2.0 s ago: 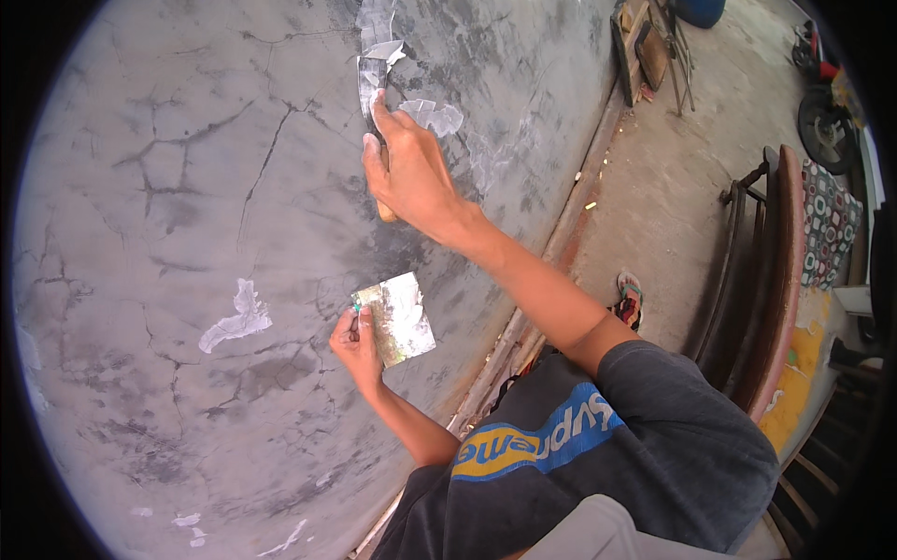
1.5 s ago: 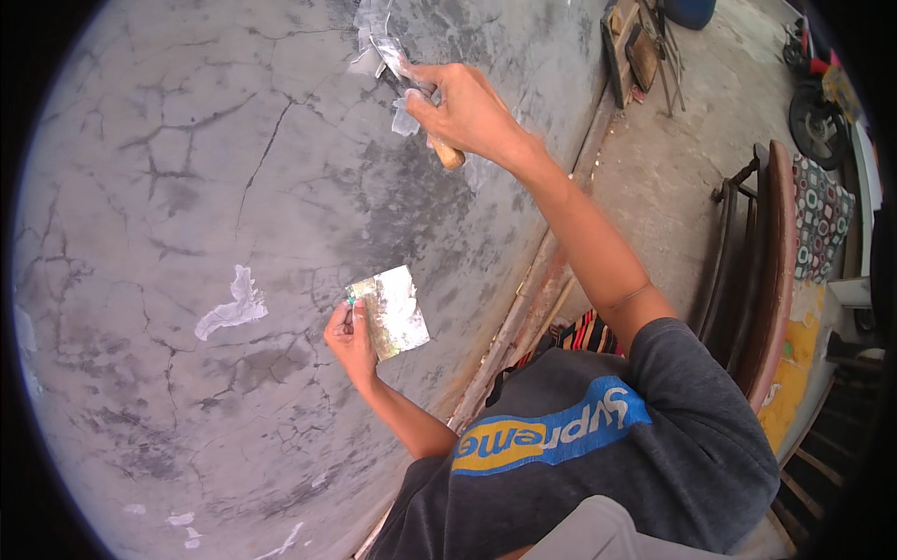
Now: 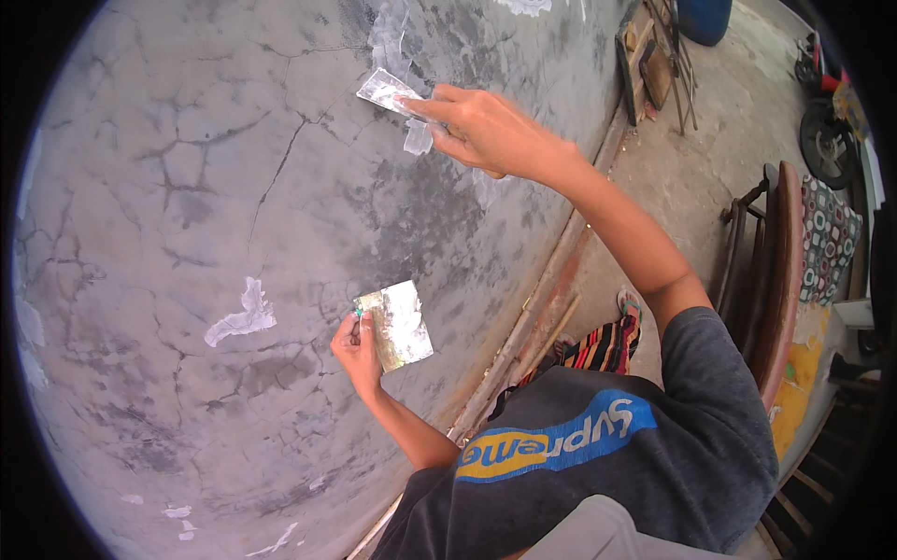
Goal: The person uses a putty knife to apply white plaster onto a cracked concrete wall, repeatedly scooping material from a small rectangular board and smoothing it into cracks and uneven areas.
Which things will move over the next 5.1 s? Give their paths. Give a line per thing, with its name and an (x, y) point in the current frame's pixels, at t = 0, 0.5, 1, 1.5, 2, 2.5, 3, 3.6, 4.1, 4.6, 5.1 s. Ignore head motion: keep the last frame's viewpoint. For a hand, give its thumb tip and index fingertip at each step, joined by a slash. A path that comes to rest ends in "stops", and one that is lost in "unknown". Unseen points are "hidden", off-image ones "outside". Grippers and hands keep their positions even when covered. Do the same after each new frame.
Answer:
putty knife with wooden handle: (421, 115) (456, 43) (453, 84) (474, 198) (495, 193) (430, 138) (469, 118) (440, 133) (442, 145) (461, 136) (444, 141)
right hand: (445, 132)/(408, 103) (457, 48)/(445, 22) (451, 86)/(430, 55) (483, 207)/(450, 182) (500, 210)/(489, 191) (437, 159)/(424, 126) (475, 138)/(460, 109) (452, 151)/(434, 120) (455, 167)/(433, 136) (472, 157)/(453, 125) (451, 166)/(435, 133)

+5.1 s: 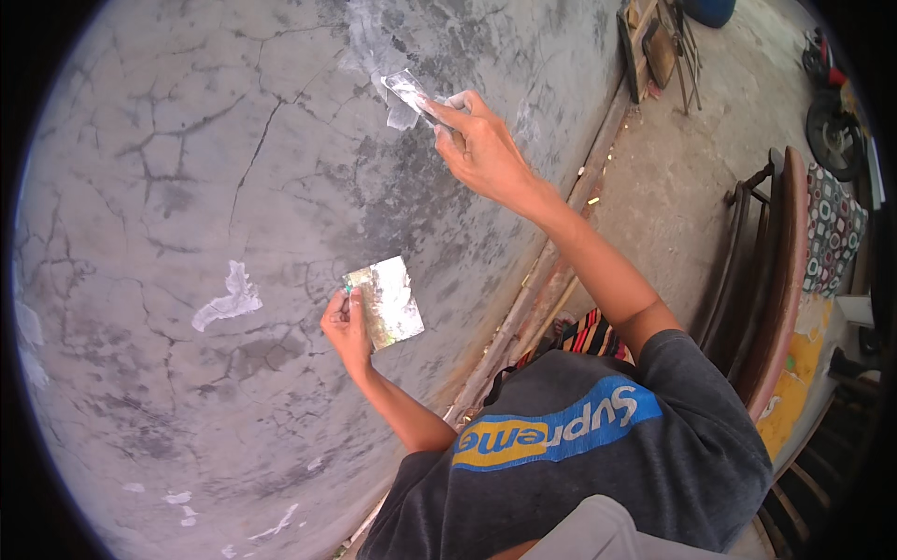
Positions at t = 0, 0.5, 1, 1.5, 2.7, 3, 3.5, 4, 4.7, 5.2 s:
putty knife with wooden handle: (432, 115) (421, 104) (585, 308) (626, 275) (714, 265) (741, 299) (735, 316) (731, 316) (735, 318) (736, 167)
small rectangular plaster board: (384, 302) (384, 302) (382, 304) (504, 326) (631, 314) (628, 317) (630, 322) (647, 317) (655, 271) (641, 110)
left hand: (354, 289)/(358, 303) (353, 286)/(357, 302) (354, 290)/(356, 307) (478, 317)/(490, 310) (611, 314)/(624, 299) (612, 317)/(623, 304) (615, 325)/(622, 308) (630, 312)/(642, 297) (640, 258)/(646, 254) (621, 91)/(631, 96)
right hand: (440, 140)/(422, 107) (431, 124)/(415, 92) (590, 311)/(579, 307) (631, 273)/(621, 275) (712, 280)/(712, 276) (747, 308)/(750, 311) (736, 328)/(743, 324) (734, 330)/(741, 325) (737, 329)/(743, 322) (738, 175)/(736, 171)

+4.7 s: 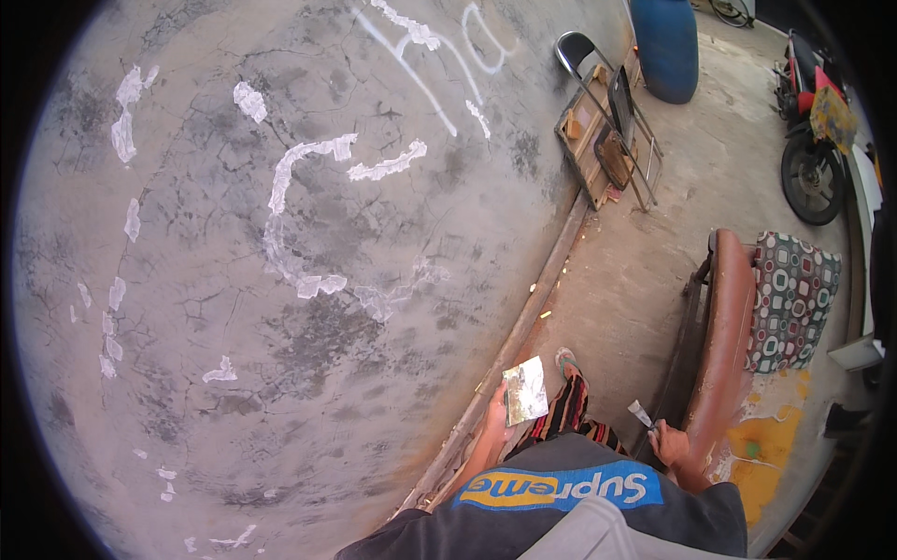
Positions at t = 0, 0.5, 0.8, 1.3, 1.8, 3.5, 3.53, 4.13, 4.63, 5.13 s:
putty knife with wooden handle: (649, 426) (645, 276) (569, 181) (542, 113) (533, 115) (471, 113) (469, 112) (475, 112) (482, 110) (479, 123)
small rectangular plaster board: (524, 391) (513, 253) (487, 211) (491, 175) (500, 173) (422, 214) (423, 215) (438, 206) (436, 212) (435, 213)
left hand: (504, 380)/(521, 376) (491, 240)/(510, 239) (467, 200)/(479, 202) (469, 166)/(477, 175) (476, 163)/(479, 175) (396, 203)/(408, 204) (397, 205)/(409, 205) (416, 193)/(428, 195) (414, 199)/(425, 203) (414, 201)/(425, 204)
right hand: (651, 436)/(660, 429) (644, 286)/(646, 280) (577, 183)/(569, 181) (554, 114)/(539, 110) (550, 111)/(531, 112) (466, 119)/(472, 109) (464, 119)/(470, 109) (477, 115)/(475, 113) (484, 115)/(481, 111) (482, 127)/(480, 124)

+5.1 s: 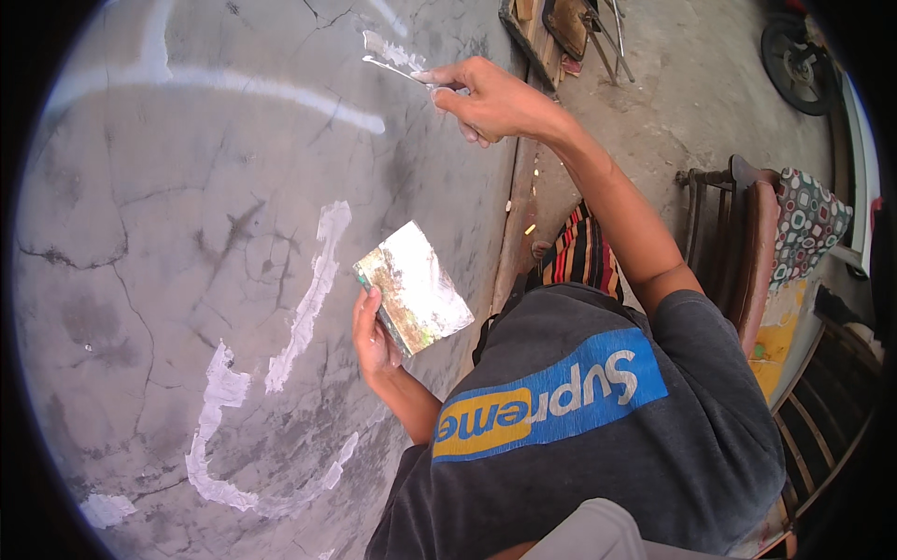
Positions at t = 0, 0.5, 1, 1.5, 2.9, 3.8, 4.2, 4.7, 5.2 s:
putty knife with wooden handle: (425, 84) (435, 50) (429, 38) (359, 91) (376, 82) (315, 70) (379, 32) (353, 35) (302, 58)
small rectangular plaster board: (412, 288) (420, 282) (418, 291) (421, 293) (427, 287) (432, 291) (430, 280) stops
left hand: (371, 291)/(382, 269) (376, 285)/(389, 262) (375, 293)/(385, 270) (380, 295)/(390, 273) (388, 287)/(399, 268) (391, 291)/(400, 270) (391, 280)/(403, 259) (395, 281)/(409, 261) (395, 283)/(408, 264)
right hand: (441, 99)/(422, 80) (441, 74)/(423, 58) (441, 54)/(419, 37) (377, 115)/(359, 74) (398, 100)/(369, 71) (310, 88)/(315, 47) (368, 45)/(361, 18) (350, 46)/(338, 23) (303, 71)/(298, 36)

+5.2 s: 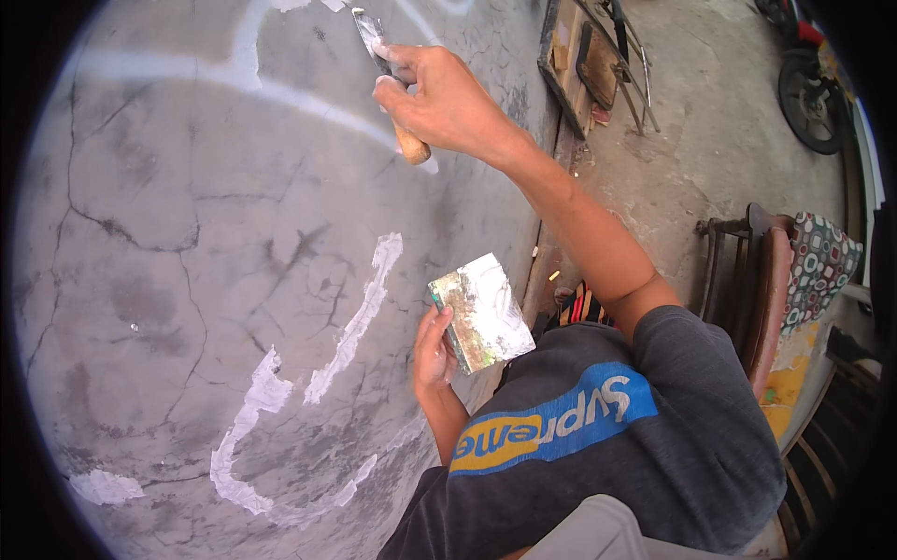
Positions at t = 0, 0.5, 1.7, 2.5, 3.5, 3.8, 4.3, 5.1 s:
putty knife with wooden handle: (388, 76) (403, 57) (390, 49) (389, 79) (502, 78) (541, 84) (490, 117) (454, 105)
left hand: (443, 309)/(455, 292) (444, 306)/(457, 290) (446, 304)/(460, 288) (445, 308)/(459, 291) (435, 313)/(444, 292) (436, 320)/(443, 298) stops
right hand: (391, 88)/(383, 54) (405, 75)/(395, 41) (385, 75)/(374, 51) (389, 76)/(374, 54) (516, 83)/(496, 65) (544, 91)/(530, 75) (495, 123)/(485, 107) (463, 122)/(450, 106)

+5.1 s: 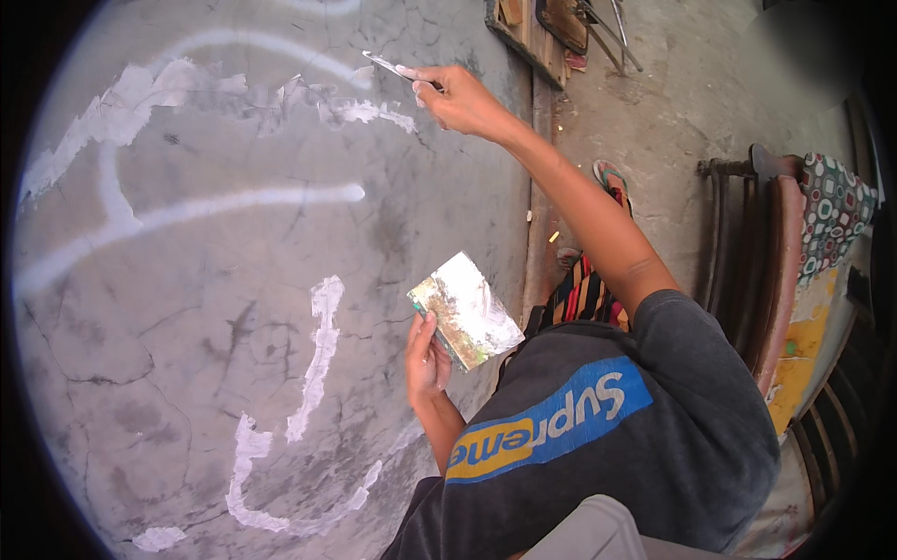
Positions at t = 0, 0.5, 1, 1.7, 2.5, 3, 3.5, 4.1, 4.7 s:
putty knife with wooden handle: (406, 76) (404, 76) (406, 64) (423, 163) (439, 152) (436, 176) (477, 140) (415, 134) (416, 149)
small rectangular plaster board: (465, 311) (463, 316) (463, 314) (461, 322) (464, 319) (463, 324) (462, 323) (468, 332) (469, 329)
left hand: (427, 315)/(434, 293) (422, 319)/(430, 297) (423, 317)/(430, 295) (423, 325)/(431, 304) (424, 323)/(431, 299) (426, 324)/(431, 302) (425, 328)/(431, 308) (434, 337)/(441, 322) (435, 335)/(442, 320)
right hand: (419, 93)/(403, 77) (407, 90)/(395, 68) (417, 80)/(400, 70) (423, 179)/(418, 158) (447, 161)/(435, 147) (433, 184)/(426, 165) (484, 138)/(467, 136) (421, 125)/(419, 122) (423, 147)/(417, 142)

